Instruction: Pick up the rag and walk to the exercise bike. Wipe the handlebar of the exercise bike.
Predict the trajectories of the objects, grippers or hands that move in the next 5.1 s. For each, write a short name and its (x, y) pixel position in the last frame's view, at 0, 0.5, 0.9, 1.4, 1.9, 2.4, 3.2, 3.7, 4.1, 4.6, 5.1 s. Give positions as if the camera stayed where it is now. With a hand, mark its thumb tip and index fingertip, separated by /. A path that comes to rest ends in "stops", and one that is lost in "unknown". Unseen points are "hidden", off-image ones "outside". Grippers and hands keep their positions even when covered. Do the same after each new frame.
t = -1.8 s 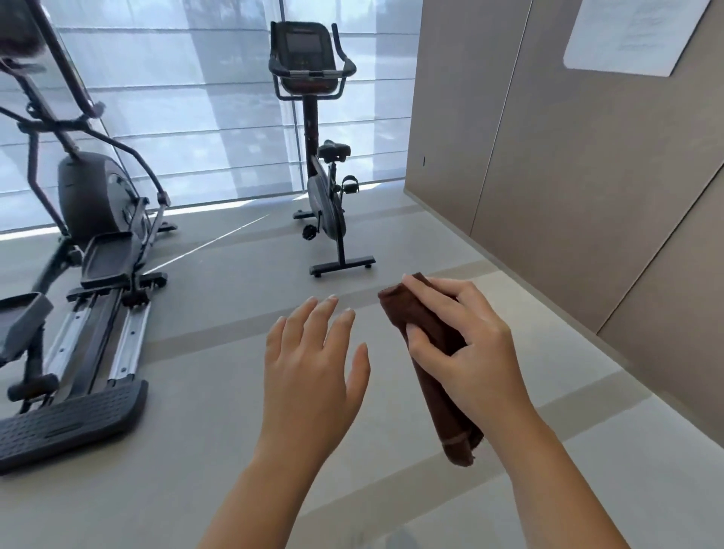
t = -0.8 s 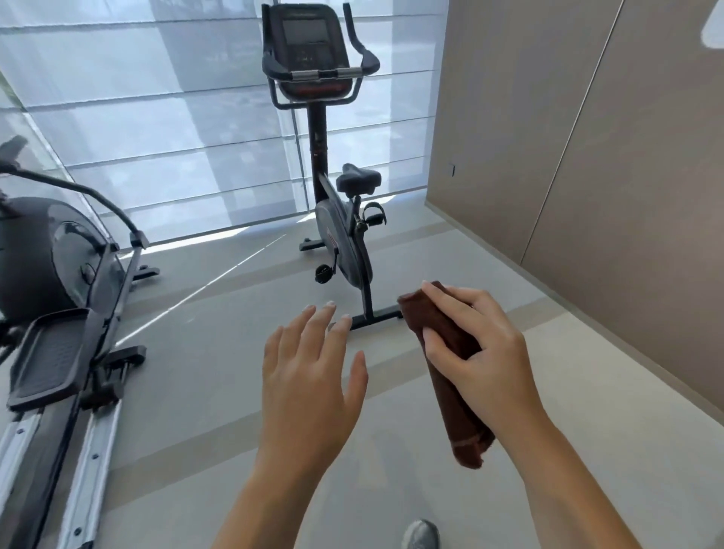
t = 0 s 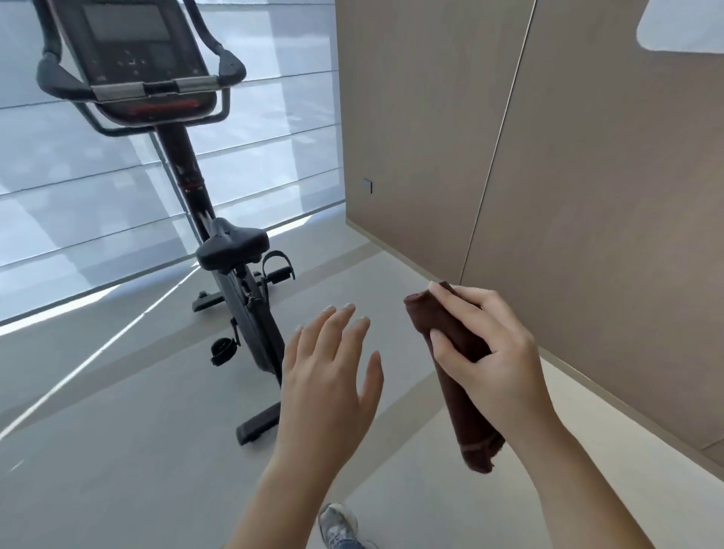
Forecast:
dark brown rag: (456, 371) (395, 179) (404, 139) (385, 98) (298, 76) (270, 72) (226, 47) (222, 46) (214, 35) (206, 20) (198, 9)
left hand: (374, 353)/(365, 326) (361, 186)/(356, 173) (376, 152)/(373, 140) (362, 101)/(356, 99) (278, 76)/(272, 73) (246, 48)/(239, 44) (214, 45)/(209, 35) stops
right hand: (435, 333)/(428, 286) (384, 165)/(380, 138) (396, 128)/(394, 109) (375, 92)/(371, 74) (288, 68)/(282, 52) (260, 65)/(254, 49) (216, 39)/(214, 24) (212, 37)/(209, 23) (206, 29)/(202, 14) (197, 16)/outside (192, 11)/outside

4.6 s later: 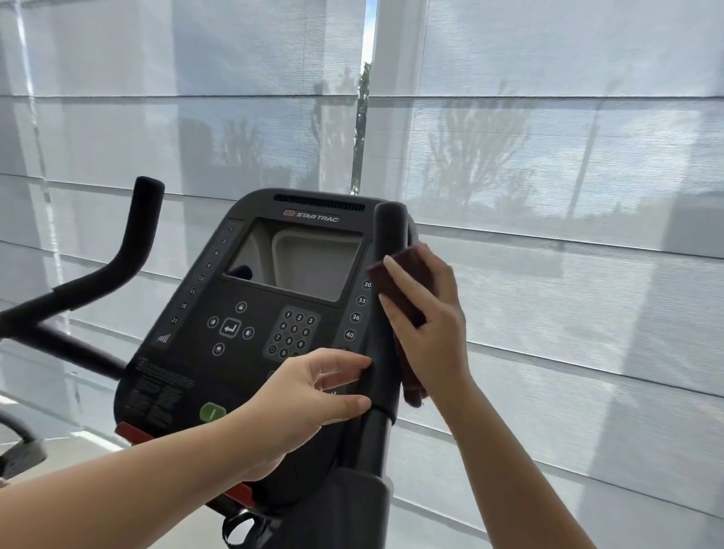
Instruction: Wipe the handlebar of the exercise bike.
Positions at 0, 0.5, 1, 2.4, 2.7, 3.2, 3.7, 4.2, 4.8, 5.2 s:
dark brown rag: (404, 315) (398, 280) (393, 252) (385, 369) (376, 253) (395, 439) outside outside outside outside
left hand: (369, 404)/(375, 362) (369, 402)/(376, 373) (342, 433)/(372, 408) (347, 463)/(393, 483) (335, 471)/(389, 482) outside/(324, 507) outside outside outside outside
right hand: (385, 297)/(388, 257) (379, 282)/(372, 251) (372, 262)/(359, 241) (354, 365)/(338, 362) (369, 270)/(351, 269) (342, 406)/(316, 386) (326, 533)/(292, 488) outside/(274, 493) outside (223, 529)/(229, 479)

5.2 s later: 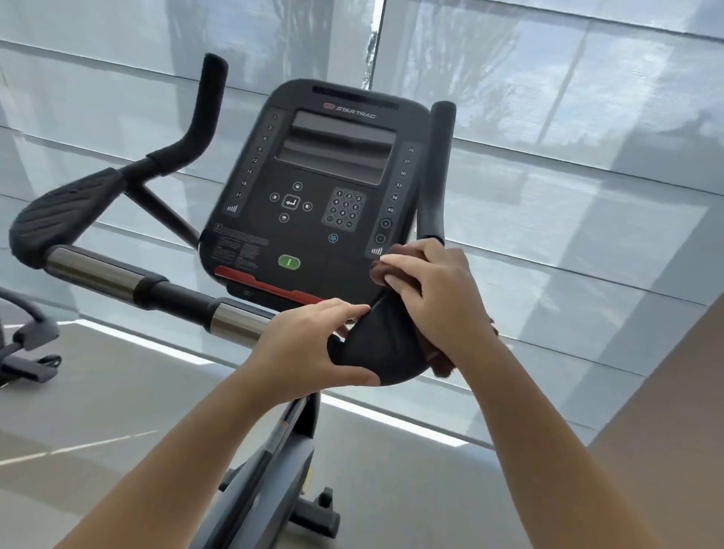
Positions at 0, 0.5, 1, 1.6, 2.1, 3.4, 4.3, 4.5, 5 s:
dark brown rag: (423, 303) (419, 308) (396, 343) (422, 314) (444, 316) (425, 355) (410, 358) (390, 331) (418, 324)
left hand: (386, 379)/(377, 305) (359, 373)/(354, 326) (360, 369)/(355, 328) (359, 371)/(355, 329) (360, 376)/(355, 330) (358, 375)/(349, 330) (339, 359)/(353, 320) (340, 356)/(351, 320) (320, 363)/(326, 317)
right hand: (387, 269)/(379, 254) (388, 266)/(385, 250) (375, 298)/(370, 281) (397, 295)/(401, 251) (435, 295)/(423, 259) (439, 323)/(455, 293) (423, 331)/(452, 295) (389, 302)/(389, 263) (410, 291)/(401, 258)

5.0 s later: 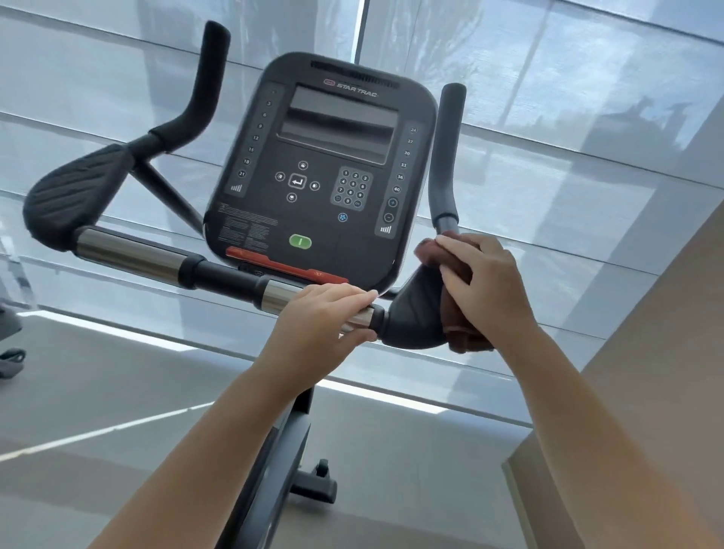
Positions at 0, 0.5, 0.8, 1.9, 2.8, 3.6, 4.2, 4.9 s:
dark brown rag: (452, 293) (369, 303) (367, 315) (322, 303) (282, 293) (219, 272) (171, 256) (110, 254)
left hand: (368, 331)/(370, 290) (312, 319)/(300, 278) (287, 306)/(282, 275) (264, 302)/(267, 272) (228, 294)/(227, 262) (179, 281)/(171, 242) (126, 275)/(122, 235) (42, 268)/(56, 240)
right hand: (445, 263)/(435, 233) (343, 268)/(336, 235) (321, 320)/(318, 256) (305, 326)/(316, 273) (267, 307)/(279, 262) (211, 304)/(222, 254) (158, 284)/(172, 231) (48, 246)/(95, 218)

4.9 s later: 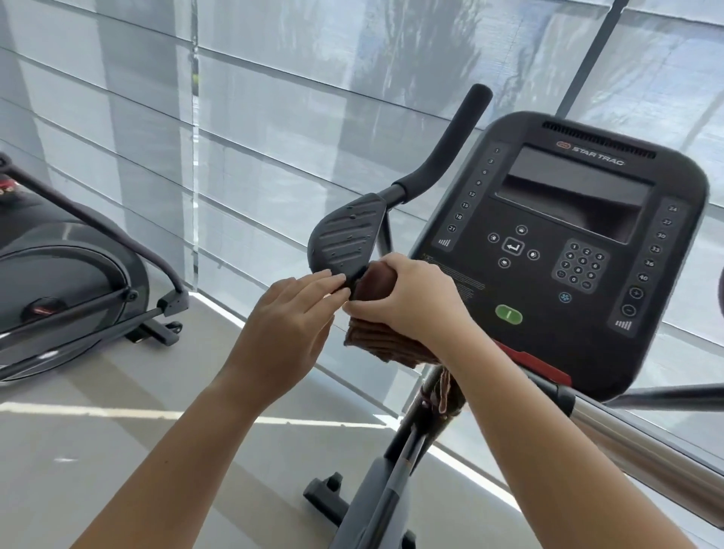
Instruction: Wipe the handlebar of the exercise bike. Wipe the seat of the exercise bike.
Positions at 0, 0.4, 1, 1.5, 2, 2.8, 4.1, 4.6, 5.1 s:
dark brown rag: (382, 314) (369, 299) (437, 343) (516, 390) (558, 409) (681, 479) outside outside hidden
left hand: (323, 314)/(342, 290) (312, 312)/(331, 292) (351, 331)/(367, 312) (404, 354)/(421, 330) (454, 369)/(463, 342) (577, 421)/(580, 395) outside/(610, 537) outside unknown
right hand: (341, 297)/(370, 271) (350, 322)/(380, 265) (395, 335)/(413, 295) (469, 380)/(479, 339) (514, 407)/(521, 346) (634, 487)/(661, 404) outside outside unknown

